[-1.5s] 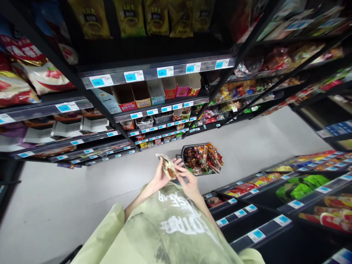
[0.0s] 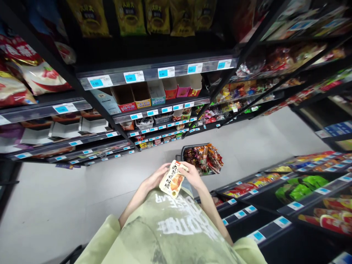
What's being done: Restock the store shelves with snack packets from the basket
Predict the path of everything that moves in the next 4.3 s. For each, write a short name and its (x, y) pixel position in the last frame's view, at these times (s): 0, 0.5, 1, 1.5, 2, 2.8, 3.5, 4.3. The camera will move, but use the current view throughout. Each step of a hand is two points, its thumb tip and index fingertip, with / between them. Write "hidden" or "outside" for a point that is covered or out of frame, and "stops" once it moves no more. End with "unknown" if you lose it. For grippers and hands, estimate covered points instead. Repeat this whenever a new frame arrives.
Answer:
stack of cream snack packets: (173, 179) (172, 171) (172, 170) (164, 164) (169, 167) (171, 168) (166, 166) (171, 168)
left hand: (168, 168)/(173, 165) (174, 171)/(175, 166) (171, 167)/(174, 165) (165, 161)/(167, 160) (170, 163)/(166, 156) (166, 162)/(170, 161) (166, 163)/(164, 158) (171, 166)/(170, 160)
right hand: (179, 168)/(177, 164) (178, 168)/(180, 166) (179, 167)/(180, 166) (191, 164)/(194, 166) (176, 166)/(176, 166) (177, 166)/(176, 166) (191, 165)/(191, 166) unknown

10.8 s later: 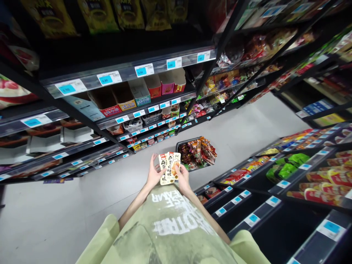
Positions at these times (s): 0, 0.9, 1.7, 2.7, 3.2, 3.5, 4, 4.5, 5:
stack of cream snack packets: (169, 168) (163, 165) (169, 168) (168, 163) (170, 171) (167, 177) (170, 179) (186, 167) (210, 151)
left hand: (167, 169)/(155, 153) (161, 163)/(155, 154) (162, 163)/(158, 154) (166, 162)/(164, 154) (167, 161)/(164, 152) (167, 162)/(170, 161) (172, 171)/(174, 160) (189, 162)/(190, 151) (214, 155)/(214, 148)
right hand: (176, 166)/(175, 165) (178, 165)/(178, 163) (177, 165)/(176, 167) (171, 162)/(171, 160) (172, 167)/(170, 163) (168, 172)/(165, 167) (166, 182)/(166, 171) (184, 174)/(181, 168) (209, 157)/(208, 154)

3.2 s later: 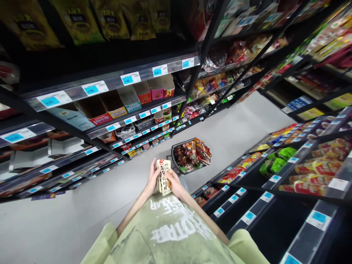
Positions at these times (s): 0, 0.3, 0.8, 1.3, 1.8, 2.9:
stack of cream snack packets: (164, 177) (160, 183) (163, 185) (179, 171) (202, 153) (202, 146)
left hand: (160, 167)/(157, 158) (160, 168)/(163, 167) (165, 177)/(167, 166) (182, 166)/(182, 155) (206, 157)/(206, 150) (204, 144)/(198, 145)
right hand: (165, 172)/(164, 168) (161, 178)/(159, 172) (160, 188)/(160, 177) (177, 179)/(174, 172) (202, 159)/(201, 156) (205, 148)/(205, 144)

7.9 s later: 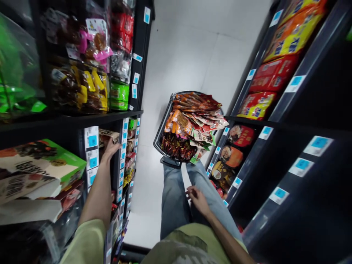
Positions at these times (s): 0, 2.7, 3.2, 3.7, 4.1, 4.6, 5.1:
red and white snack packet: hidden (253, 246) outside outside outside outside outside
red and white snack packet: hidden (270, 227) outside outside outside outside hidden
left hand: (120, 146)/(117, 138) (225, 249)/(215, 219) outside outside outside outside unknown
right hand: (188, 192)/(187, 191) (283, 238)/(267, 214) outside outside outside outside unknown

